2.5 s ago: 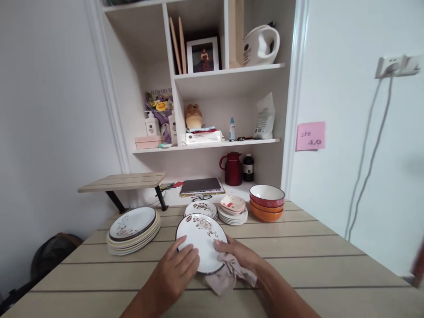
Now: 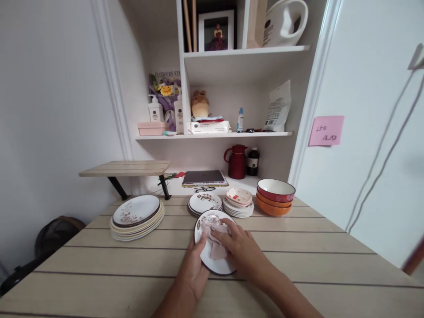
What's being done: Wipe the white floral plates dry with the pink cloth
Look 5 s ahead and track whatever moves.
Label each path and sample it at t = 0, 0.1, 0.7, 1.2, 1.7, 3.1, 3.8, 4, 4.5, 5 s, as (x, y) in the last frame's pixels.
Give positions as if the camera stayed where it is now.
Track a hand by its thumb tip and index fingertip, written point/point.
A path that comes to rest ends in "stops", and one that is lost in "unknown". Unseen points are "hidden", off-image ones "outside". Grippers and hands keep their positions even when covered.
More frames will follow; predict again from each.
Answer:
white floral plate with dark rim: (217, 242) (217, 241) (211, 237) (220, 246) (224, 250) (222, 254) (221, 247) (224, 251) (229, 257) (219, 246)
pink cloth: (216, 237) (217, 236) (223, 229) (220, 229) (217, 223) (212, 223) (239, 245) (231, 224) (211, 250) (228, 228)
left hand: (208, 232)/(210, 222) (209, 232)/(211, 222) (201, 229)/(201, 221) (206, 233)/(210, 222) (211, 234)/(213, 224) (206, 230)/(214, 224) (206, 230)/(211, 225) (209, 232)/(214, 225) (199, 230)/(219, 228) (203, 228)/(210, 224)
right hand: (228, 253)/(212, 233) (229, 248)/(212, 234) (231, 239)/(222, 229) (226, 233)/(217, 225) (224, 231)/(214, 224) (218, 234)/(210, 225) (245, 247)/(234, 244) (236, 230)/(230, 224) (211, 253)/(202, 247) (235, 235)/(227, 227)

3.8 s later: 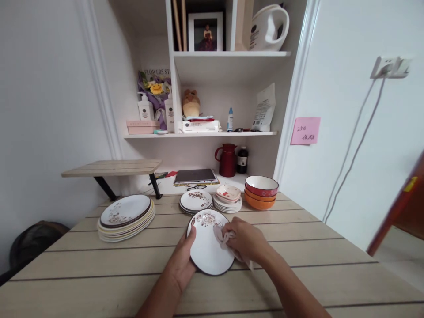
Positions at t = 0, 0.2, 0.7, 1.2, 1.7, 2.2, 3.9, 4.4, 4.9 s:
white floral plate with dark rim: (211, 242) (214, 245) (218, 250) (209, 241) (206, 237) (210, 237) (211, 228) (200, 236) (202, 235)
pink cloth: (227, 238) (220, 220) (201, 245) (218, 223) (196, 250) (194, 244) (205, 230) stops
left hand: (196, 226)/(201, 221) (199, 228)/(204, 221) (189, 226)/(209, 224) (193, 225)/(201, 220) (186, 222)/(200, 218) (187, 223)/(206, 221) (184, 221)/(177, 211) (191, 227)/(188, 210) (179, 223)/(165, 203)
right hand: (233, 241)/(223, 238) (225, 225)/(219, 220) (201, 247)/(193, 243) (224, 229)/(217, 223) (208, 254)/(199, 252) (204, 251)/(196, 248) (221, 220)/(220, 214) (212, 231)/(210, 218) (210, 227)/(204, 225)

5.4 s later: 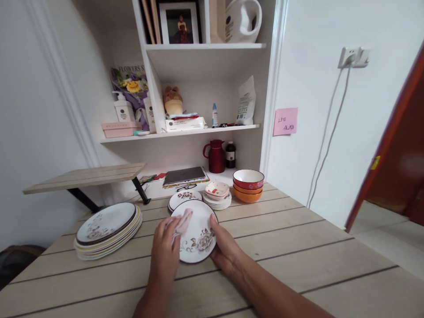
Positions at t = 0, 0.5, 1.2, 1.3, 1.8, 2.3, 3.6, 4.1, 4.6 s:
white floral plate with dark rim: (195, 231) (193, 226) (194, 243) (187, 252) (195, 233) (195, 236) (209, 219) (200, 231) (209, 242)
pink cloth: (182, 223) (198, 233) (194, 227) (190, 230) (182, 223) (192, 233) hidden (180, 257) (181, 248)
left hand: (176, 233)/(182, 219) (195, 238)/(202, 223) (187, 238)/(200, 222) (187, 239)/(197, 218) (178, 232)/(179, 214) (190, 239)/(197, 220) unknown
right hand: (209, 215)/(197, 219) (214, 211)/(197, 215) (206, 218)/(195, 222) (202, 222)/(190, 227) (205, 218)/(199, 220) (207, 218)/(198, 221) (218, 211)/(216, 210) (210, 215)/(205, 212) (212, 218)/(210, 210)

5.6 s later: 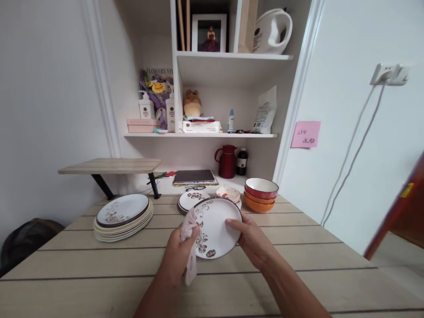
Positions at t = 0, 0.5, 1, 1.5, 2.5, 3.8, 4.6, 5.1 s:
white floral plate with dark rim: (215, 228) (213, 227) (212, 228) (214, 229) (215, 232) (212, 225) (212, 237) (213, 223)
pink cloth: (190, 241) (189, 241) (188, 244) (191, 244) (190, 252) (197, 248) (185, 248) (201, 250)
left hand: (201, 226)/(200, 223) (198, 222)/(197, 214) (199, 225)/(197, 219) (197, 223)/(196, 214) (198, 226)/(201, 219) (201, 226)/(199, 224) (198, 227)/(198, 223) (205, 228)/(202, 220)
right hand: (227, 217)/(222, 206) (227, 215)/(219, 213) (226, 215)/(222, 207) (227, 215)/(223, 211) (226, 216)/(224, 206) (225, 218)/(224, 212) (221, 224)/(219, 214) (223, 220)/(223, 215)

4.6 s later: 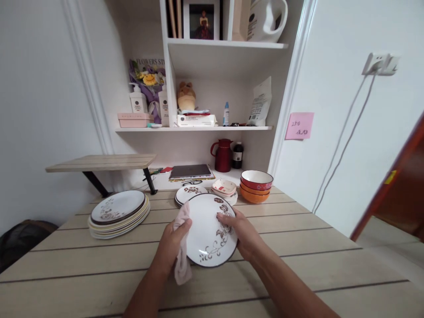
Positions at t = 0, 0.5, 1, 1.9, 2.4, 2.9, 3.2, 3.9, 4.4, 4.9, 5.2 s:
white floral plate with dark rim: (209, 230) (209, 216) (213, 226) (208, 236) (209, 219) (210, 232) (212, 219) (209, 225) (210, 214) (209, 218) (212, 226)
pink cloth: (182, 241) (198, 242) (192, 242) (182, 242) (194, 239) (184, 243) (196, 240) (182, 246) (184, 246) stops
right hand: (218, 216)/(215, 207) (220, 213)/(219, 208) (223, 216)/(219, 208) (218, 220)/(216, 208) (220, 217)/(221, 206) (217, 216)/(214, 209) (223, 209)/(225, 200) (220, 212)/(214, 208) (221, 210)/(217, 208) (222, 209)/(218, 199) (223, 209)/(220, 200)

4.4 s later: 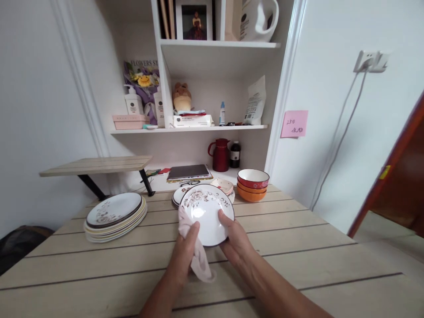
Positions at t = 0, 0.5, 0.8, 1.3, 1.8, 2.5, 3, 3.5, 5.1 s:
white floral plate with dark rim: (207, 215) (205, 219) (208, 226) (207, 219) (201, 221) (205, 230) (207, 218) (200, 220) (202, 217)
pink cloth: (181, 247) (183, 247) (182, 247) (193, 247) (179, 244) (179, 246) (198, 247) (181, 243) hidden
right hand: (217, 210)/(214, 208) (218, 209)/(214, 200) (218, 209)/(216, 201) (219, 213)/(219, 206) (214, 214)/(213, 203) (213, 215)/(210, 212) (218, 213)/(213, 212) (214, 213)/(211, 208) (217, 212)/(217, 205)

